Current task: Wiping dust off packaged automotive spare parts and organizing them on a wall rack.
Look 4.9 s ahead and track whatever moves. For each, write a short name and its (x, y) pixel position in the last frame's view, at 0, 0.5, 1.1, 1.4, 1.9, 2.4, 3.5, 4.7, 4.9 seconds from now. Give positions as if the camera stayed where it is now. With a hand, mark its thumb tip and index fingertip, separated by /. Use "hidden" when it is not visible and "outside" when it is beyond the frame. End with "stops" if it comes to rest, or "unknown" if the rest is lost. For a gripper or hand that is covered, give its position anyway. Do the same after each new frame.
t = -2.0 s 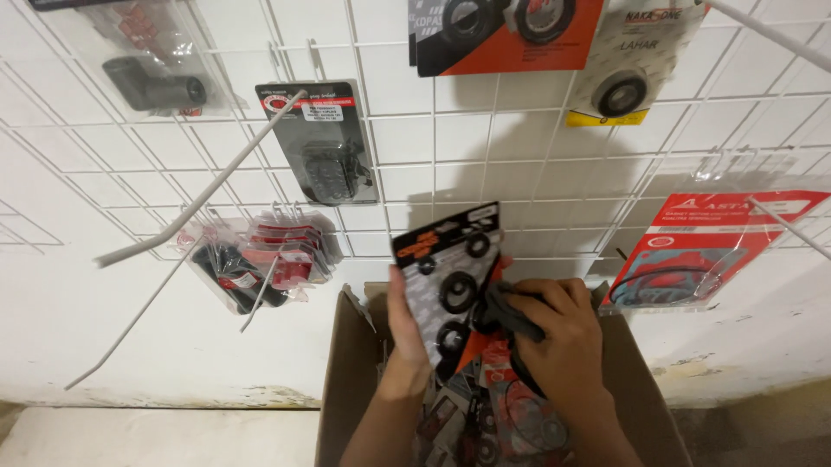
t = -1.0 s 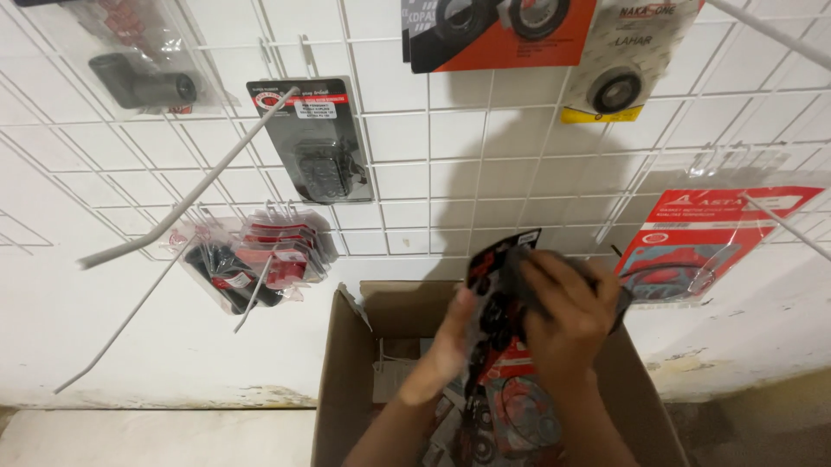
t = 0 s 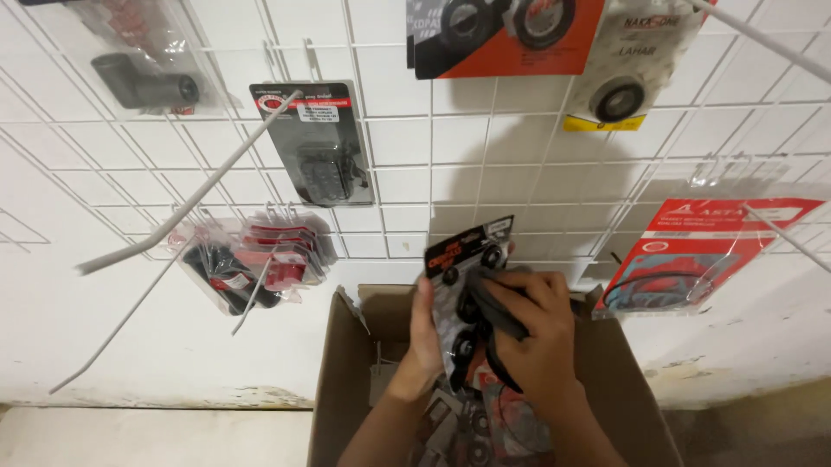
black and orange oil seal pack: (465, 301) (480, 312) (488, 300) (483, 296) (456, 284) (444, 290) (409, 289) (466, 300) (463, 294)
dark grey cloth: (495, 309) (512, 295) (480, 297) (481, 303) (465, 329) (484, 334) (481, 351) (504, 327) (513, 312)
left hand: (422, 281)/(469, 258) (443, 275)/(491, 271) (441, 274)/(501, 268) (440, 277)/(481, 251) (408, 273)/(470, 231) (401, 279)/(460, 225) (412, 311)/(447, 232) (444, 308)/(478, 234) (420, 286)/(481, 233)
right hand: (500, 319)/(485, 280) (506, 323)/(484, 295) (483, 324)/(464, 279) (485, 341)/(464, 292) (473, 355)/(446, 310) (496, 355)/(464, 325) (491, 374)/(465, 340) (504, 343)/(485, 302) (514, 333)/(495, 296)

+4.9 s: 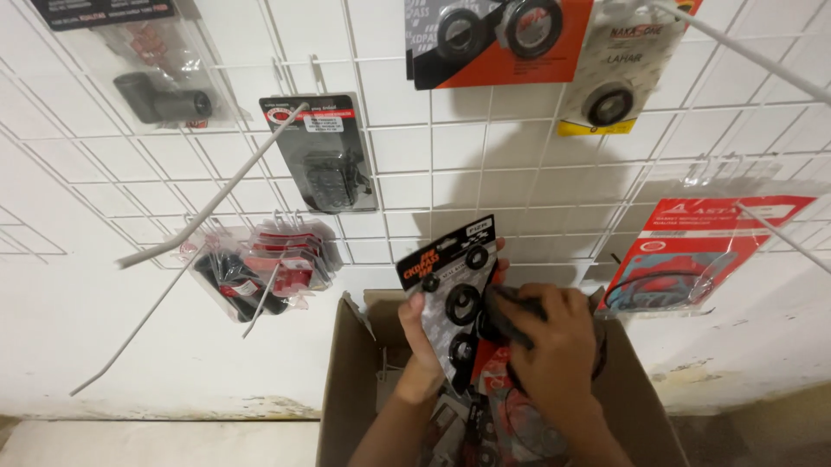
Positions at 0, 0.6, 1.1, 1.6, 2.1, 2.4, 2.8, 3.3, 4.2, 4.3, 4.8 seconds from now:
black and orange oil seal pack: (461, 301) (449, 293) (495, 307) (476, 314) (485, 317) (484, 322) (487, 332) (490, 341) (490, 323) stops
dark grey cloth: (512, 318) (505, 318) (509, 307) (508, 318) (521, 303) (529, 312) (535, 297) (518, 294) (486, 336) (486, 329) (492, 321)
left hand: (419, 293)/(478, 240) (414, 291)/(455, 231) (474, 316)/(497, 300) (443, 285)/(483, 276) (457, 294)/(496, 286) (454, 312)/(474, 298) (445, 297)/(466, 284) (466, 300)/(487, 292) (443, 299)/(479, 287) (439, 293)/(487, 286) (444, 294)/(496, 285)
right hand: (514, 339)/(493, 303) (489, 341)/(472, 314) (507, 325)/(488, 283) (512, 310)/(490, 294) (522, 300)/(506, 292) (528, 306)/(511, 291) (514, 333)/(489, 295) (511, 324)/(493, 290) (489, 363)/(466, 333) (493, 357)/(472, 327) (494, 344)/(478, 311)

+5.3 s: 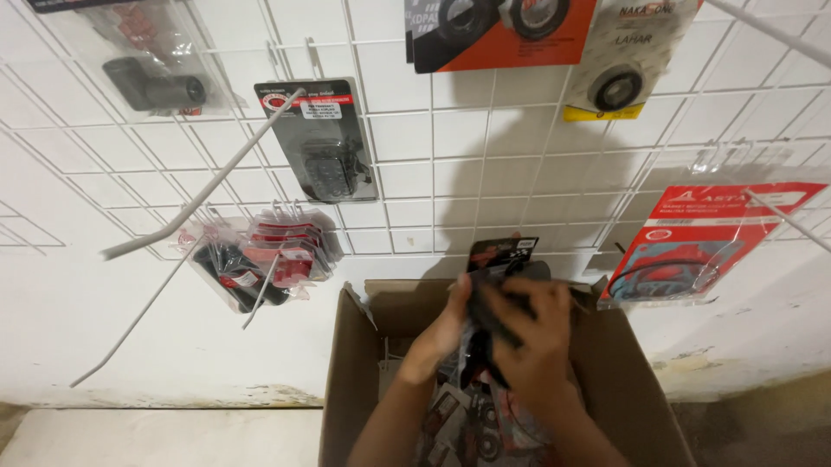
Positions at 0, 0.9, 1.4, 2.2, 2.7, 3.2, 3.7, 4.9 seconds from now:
black and orange oil seal pack: (493, 309) (453, 282) (418, 279) (416, 282) (462, 282) (495, 281) (490, 293) (492, 293)
dark grey cloth: (499, 305) (474, 333) (465, 336) (491, 346) (513, 318) (553, 290) (523, 306) (547, 249)
left hand: (457, 281)/(474, 271) (441, 294)/(459, 214) (409, 297)/(420, 218) (447, 317)/(374, 265) (419, 282)/(467, 196) (440, 293)/(480, 258) (472, 303)/(507, 212) (447, 253)/(490, 246)
right hand: (497, 328)/(483, 291) (480, 353)/(459, 324) (489, 372)/(456, 348) (508, 363)/(475, 336) (522, 327)/(493, 290) (551, 282)/(538, 261) (512, 292)/(505, 274) (543, 249)/(539, 242)

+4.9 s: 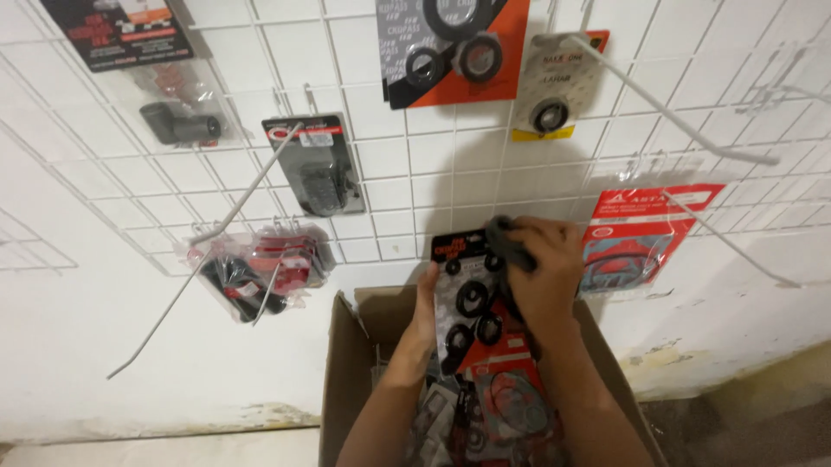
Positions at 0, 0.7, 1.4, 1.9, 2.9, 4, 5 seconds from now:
black and orange oil seal pack: (471, 297) (457, 306) (445, 289) (436, 286) (430, 286) (427, 287) (422, 286)
dark grey cloth: (509, 252) (477, 292) (481, 311) (458, 313) (454, 329) (476, 322) (499, 309)
left hand: (429, 263)/(467, 257) (419, 279)/(456, 279) (449, 300)/(425, 255) (407, 272)/(443, 222) (395, 275)/(432, 233) (393, 278)/(434, 221) (395, 277)/(436, 223)
right hand: (507, 252)/(501, 245) (478, 304)/(471, 281) (476, 316)/(469, 292) (462, 324)/(446, 301) (460, 352)/(439, 327) (483, 333)/(469, 315) (503, 318)/(482, 297)

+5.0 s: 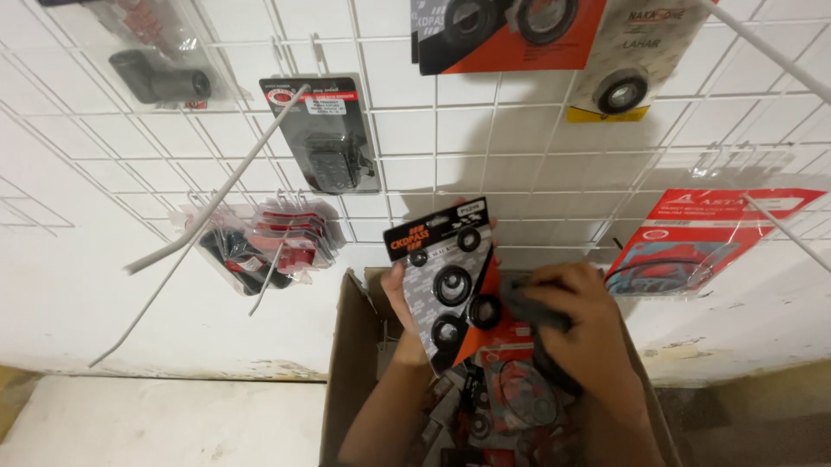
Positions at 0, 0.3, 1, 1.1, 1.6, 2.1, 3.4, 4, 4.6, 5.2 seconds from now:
black and orange oil seal pack: (449, 283) (445, 283) (502, 281) (501, 289) (512, 285) (513, 298) (493, 289) (501, 297) (483, 283) (451, 266)
dark grey cloth: (535, 313) (500, 322) (570, 298) (575, 295) (486, 295) (505, 270) (536, 248) (499, 269) (522, 251) (470, 293)
left hand: (419, 272)/(470, 208) (425, 280)/(463, 206) (492, 265)/(463, 205) (470, 274)/(480, 256) (458, 247)/(513, 242) (488, 292)/(511, 250) (442, 245)/(490, 220) (453, 272)/(461, 257) (428, 261)/(475, 237) (386, 281)/(441, 262)
right hand: (538, 324)/(516, 298) (517, 339)/(490, 313) (519, 314)/(538, 260) (519, 312)/(544, 261) (484, 313)/(494, 277) (509, 296)/(512, 269) (515, 257)/(525, 238) (493, 279)/(499, 261) (509, 265)/(514, 248) (463, 329)/(461, 307)

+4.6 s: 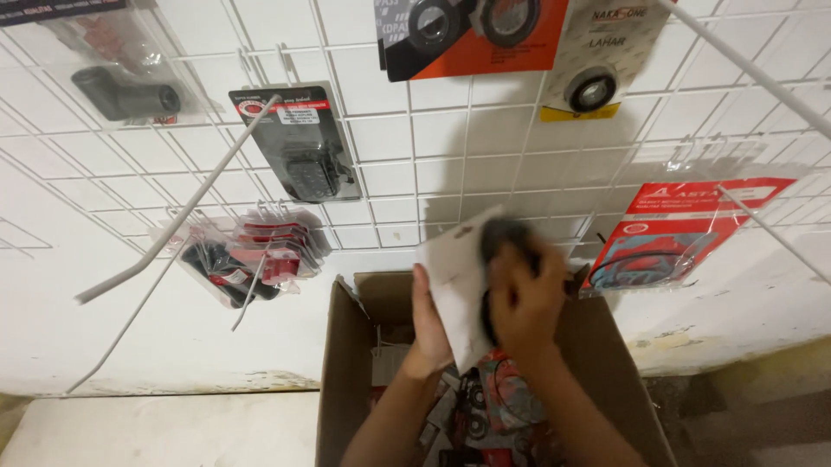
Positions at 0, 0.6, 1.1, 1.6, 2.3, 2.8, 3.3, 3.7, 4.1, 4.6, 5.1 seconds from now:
black and orange oil seal pack: (467, 285) (434, 270) (401, 269) (405, 262) (464, 278) (419, 268) (422, 271) (459, 283) (474, 277) (479, 293) (475, 299)
dark grey cloth: (503, 253) (453, 297) (469, 275) (439, 317) (459, 300) (479, 282) (472, 288) (483, 277) (462, 289) (476, 272) (511, 250)
left hand: (411, 267)/(457, 240) (369, 289)/(424, 267) (337, 283)/(361, 235) (337, 282)/(366, 235) (418, 254)/(466, 239) (350, 263)/(391, 223) (354, 283)/(390, 239) (400, 283)/(443, 249) (426, 279)/(441, 268) (430, 285)/(474, 279) (431, 287)/(473, 263)
right hand: (490, 268)/(495, 250) (448, 333)/(444, 312) (463, 295)/(460, 276) (440, 354)/(436, 332) (456, 327)/(456, 304) (466, 306)/(468, 291) (463, 309)/(463, 303) (479, 294)/(480, 279) (465, 308)/(464, 290) (472, 300)/(475, 274) (500, 269)/(507, 240)

